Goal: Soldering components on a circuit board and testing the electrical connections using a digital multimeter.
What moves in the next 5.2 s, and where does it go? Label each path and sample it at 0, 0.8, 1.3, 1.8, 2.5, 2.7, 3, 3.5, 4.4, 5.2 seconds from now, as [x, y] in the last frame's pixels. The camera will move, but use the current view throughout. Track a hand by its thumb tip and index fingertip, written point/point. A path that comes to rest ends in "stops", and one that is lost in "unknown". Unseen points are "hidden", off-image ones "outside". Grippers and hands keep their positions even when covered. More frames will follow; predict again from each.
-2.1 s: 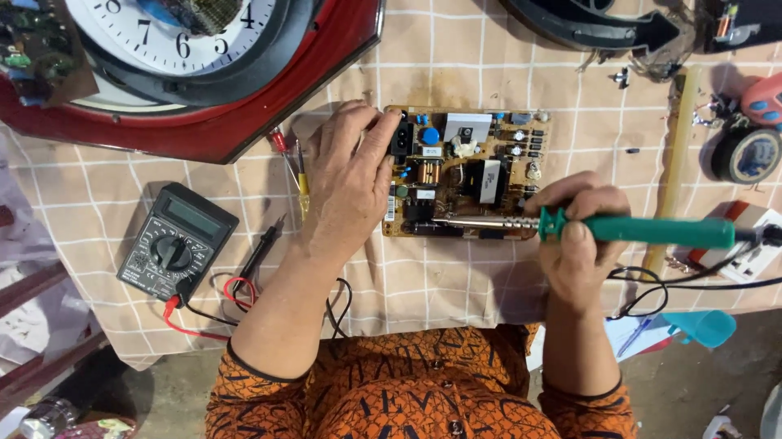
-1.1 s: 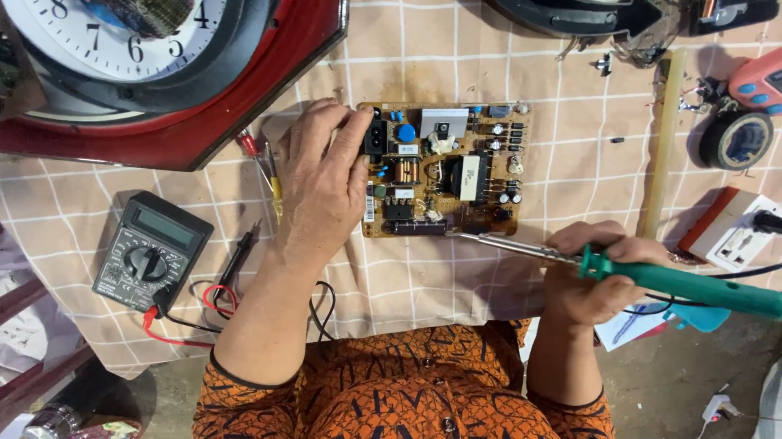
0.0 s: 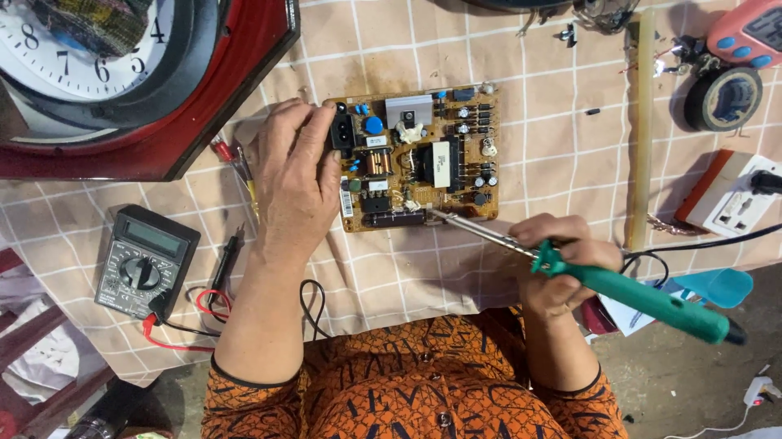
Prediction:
green soldering iron: [579, 273] [551, 290] [557, 284] [648, 245] [602, 155] [586, 150] [587, 142] [587, 139] [558, 134] [558, 134]
left hand: [331, 147]/[332, 99] [330, 147]/[331, 99] [333, 147]/[333, 100] [334, 163]/[338, 118] [47, 384]/outside [146, 326]/[82, 293] [137, 288]/[87, 257] [133, 283]/[87, 255] [160, 283]/[132, 278] [190, 295]/[176, 292]
right hand: [577, 287]/[569, 259] [532, 305]/[551, 274] [539, 299]/[553, 265] [665, 260]/[658, 233] [633, 231]/[591, 172] [615, 225]/[576, 169] [612, 206]/[574, 149] [630, 209]/[613, 161] [176, 324]/[122, 320] [299, 230]/[228, 214]

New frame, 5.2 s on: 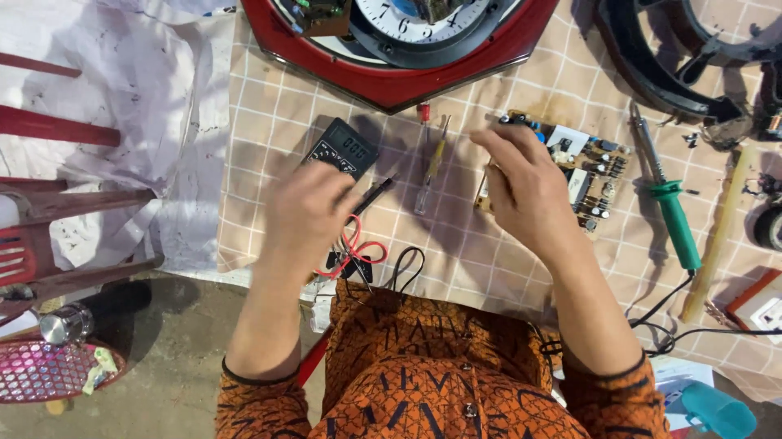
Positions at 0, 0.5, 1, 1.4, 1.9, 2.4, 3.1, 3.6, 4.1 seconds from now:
black digital multimeter: [332, 160] [332, 160] [332, 160] [332, 160] [332, 160] [349, 141] [351, 126] [354, 129] [321, 148]
black test probe: [373, 195] [379, 205] [529, 229] [653, 265] [684, 279] [687, 279] [661, 271] [658, 275] [674, 328]
red test probe: hidden hidden hidden hidden hidden [363, 272] [428, 250] [324, 142] [273, 179]
left hand: [361, 192]/[353, 185] [386, 218]/[384, 214] [465, 236]/[481, 226] [337, 227]/[320, 225] [367, 259]/[342, 250] [251, 157]/[266, 163] [404, 241]/[434, 235] [343, 135]/[338, 101] [298, 171]/[283, 164]
right hand: [494, 169]/[470, 134] [477, 239]/[453, 223] [513, 259]/[512, 237] [672, 281]/[675, 284] [695, 310]/[697, 299] [706, 290]/[690, 294] [684, 285]/[687, 281] [685, 292]/[684, 286] [700, 350]/[691, 336]

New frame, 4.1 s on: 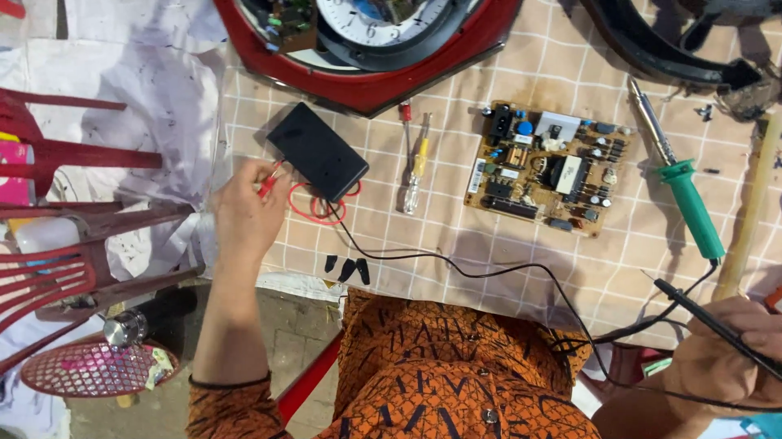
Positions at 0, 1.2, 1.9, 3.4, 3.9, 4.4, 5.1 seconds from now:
black digital multimeter: [318, 151] [359, 154] [342, 163] stops
black test probe: [709, 320] [722, 266] [700, 195] [684, 182] [692, 198] [685, 188] [679, 192]
red test probe: [268, 185] [374, 176] [482, 161] hidden [484, 140] [478, 140] [485, 143]
left hand: [291, 175]/[277, 170] [380, 188]/[388, 152] [466, 197]/[522, 149] [108, 139]/[155, 112] [486, 149]/[485, 144] [473, 144]/[473, 144] [481, 143]/[478, 146]
right hand: [738, 345]/[730, 329] [748, 274]/[775, 284] [738, 210]/[735, 207] [711, 189]/[727, 189] [719, 202]/[727, 201] [722, 195]/[721, 203] [710, 195]/[706, 202]

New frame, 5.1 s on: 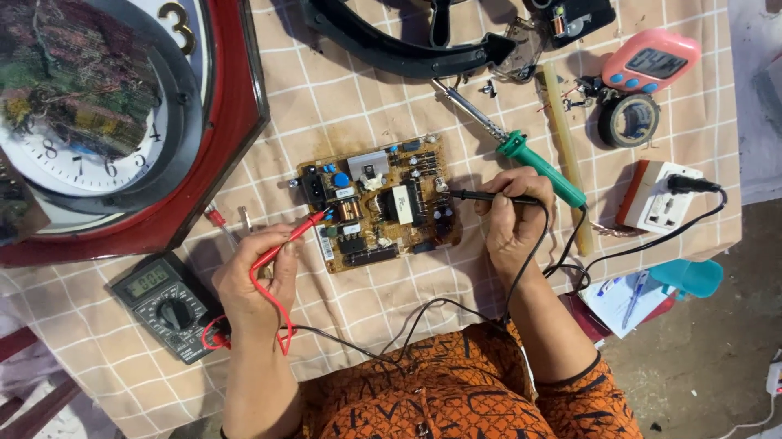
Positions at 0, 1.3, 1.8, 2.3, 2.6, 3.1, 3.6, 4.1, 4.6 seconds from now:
black test probe: [485, 196] [487, 181] [480, 177] [495, 181] [477, 186] [472, 193] [472, 187] [479, 185] [483, 191]
red test probe: [292, 235] [277, 233] [281, 230] [279, 223] [272, 228] [269, 235] [275, 232] [279, 238] [275, 232]
left hand: [287, 239]/[287, 243] [275, 233]/[273, 239] [284, 232]/[277, 234] [275, 221]/[257, 218] [292, 221]/[269, 222] [288, 227]/[275, 228] [293, 224]/[276, 217] [296, 232]/[286, 230] [296, 228]/[275, 224]
right hand: [507, 192]/[511, 195] [514, 180]/[513, 180] [496, 179]/[495, 178] [510, 191]/[502, 187] [498, 192]/[494, 190] [492, 188]/[489, 187] [493, 186]/[496, 184] [495, 182]/[498, 180] [503, 190]/[501, 184]

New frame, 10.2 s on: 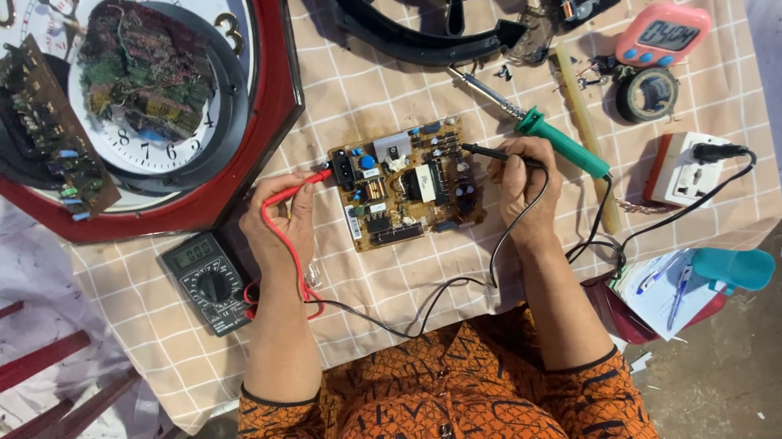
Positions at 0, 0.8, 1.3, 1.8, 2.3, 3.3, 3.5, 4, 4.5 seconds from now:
black test probe: [495, 152] [495, 153] [517, 159] [515, 199] [514, 189] [508, 183] [507, 183] [505, 183] [511, 187]
red test probe: [298, 188] [300, 188] [310, 219] [329, 225] [331, 215] [330, 213] [329, 213] [331, 217] [334, 218]
left hand: [310, 179]/[303, 184] [313, 181]/[305, 184] [327, 211]/[316, 216] [345, 219]/[340, 223] [343, 212]/[338, 214] [343, 207]/[336, 211] [344, 208]/[337, 211] stops
right hand: [517, 151]/[509, 150] [515, 151]/[509, 149] [547, 162]/[533, 159] [545, 206]/[534, 199] [539, 193]/[527, 191] [529, 187]/[521, 187] stops

